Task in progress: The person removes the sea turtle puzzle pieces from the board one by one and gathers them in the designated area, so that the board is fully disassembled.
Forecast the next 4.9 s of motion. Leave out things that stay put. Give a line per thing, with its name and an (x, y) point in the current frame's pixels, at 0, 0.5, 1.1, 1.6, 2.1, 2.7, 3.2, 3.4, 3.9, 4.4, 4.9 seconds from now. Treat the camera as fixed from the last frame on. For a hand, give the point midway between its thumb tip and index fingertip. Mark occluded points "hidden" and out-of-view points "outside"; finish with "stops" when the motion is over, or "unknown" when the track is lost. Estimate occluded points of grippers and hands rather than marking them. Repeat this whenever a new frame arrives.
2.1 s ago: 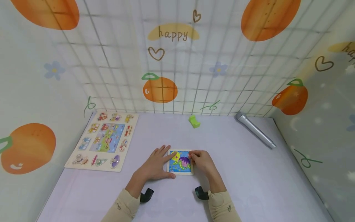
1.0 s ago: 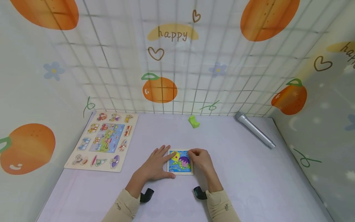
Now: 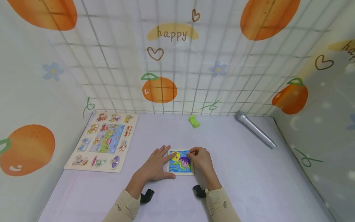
blue and purple puzzle piece: (187, 154) (187, 153) (195, 151) (222, 147) (231, 147) stops
right hand: (187, 154) (188, 154) (197, 151) (223, 147) (233, 148) (234, 148) (235, 148) (234, 148) (233, 149) (231, 147) (215, 147)

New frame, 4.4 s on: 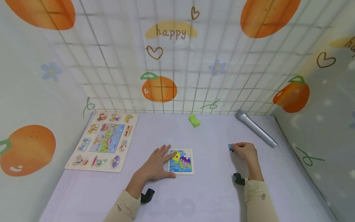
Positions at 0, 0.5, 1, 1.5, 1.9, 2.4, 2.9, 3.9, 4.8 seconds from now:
right hand: (232, 147) (216, 146) (201, 150) (191, 153) (186, 154) stops

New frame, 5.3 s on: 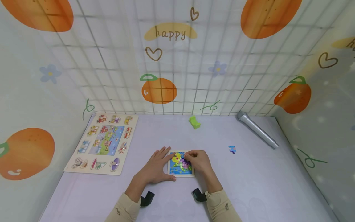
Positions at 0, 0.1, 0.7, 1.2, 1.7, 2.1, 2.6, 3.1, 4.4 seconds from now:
yellow and blue puzzle piece: (181, 155) (181, 155) (181, 155) (181, 154) (180, 154) (181, 154) (181, 154) (182, 153) (221, 148)
right hand: (184, 155) (184, 156) (184, 155) (184, 155) (184, 155) (184, 155) (184, 155) (185, 154) (225, 149)

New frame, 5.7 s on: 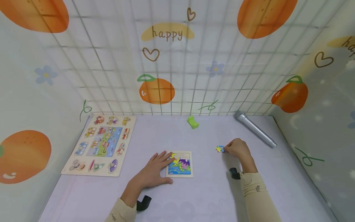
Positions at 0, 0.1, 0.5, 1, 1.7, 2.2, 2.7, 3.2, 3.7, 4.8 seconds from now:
right hand: (224, 148) (224, 148) (224, 149) (224, 156) (223, 153) (223, 151) (204, 153) (185, 153) (179, 155) (174, 154)

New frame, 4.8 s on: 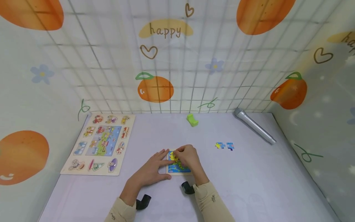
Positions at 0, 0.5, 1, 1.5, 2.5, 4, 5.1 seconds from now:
turtle face puzzle piece: (172, 155) (172, 155) (172, 154) (172, 155) (185, 149) (206, 145) (207, 145)
right hand: (174, 152) (174, 152) (173, 151) (172, 152) (188, 146) (208, 143) (215, 143)

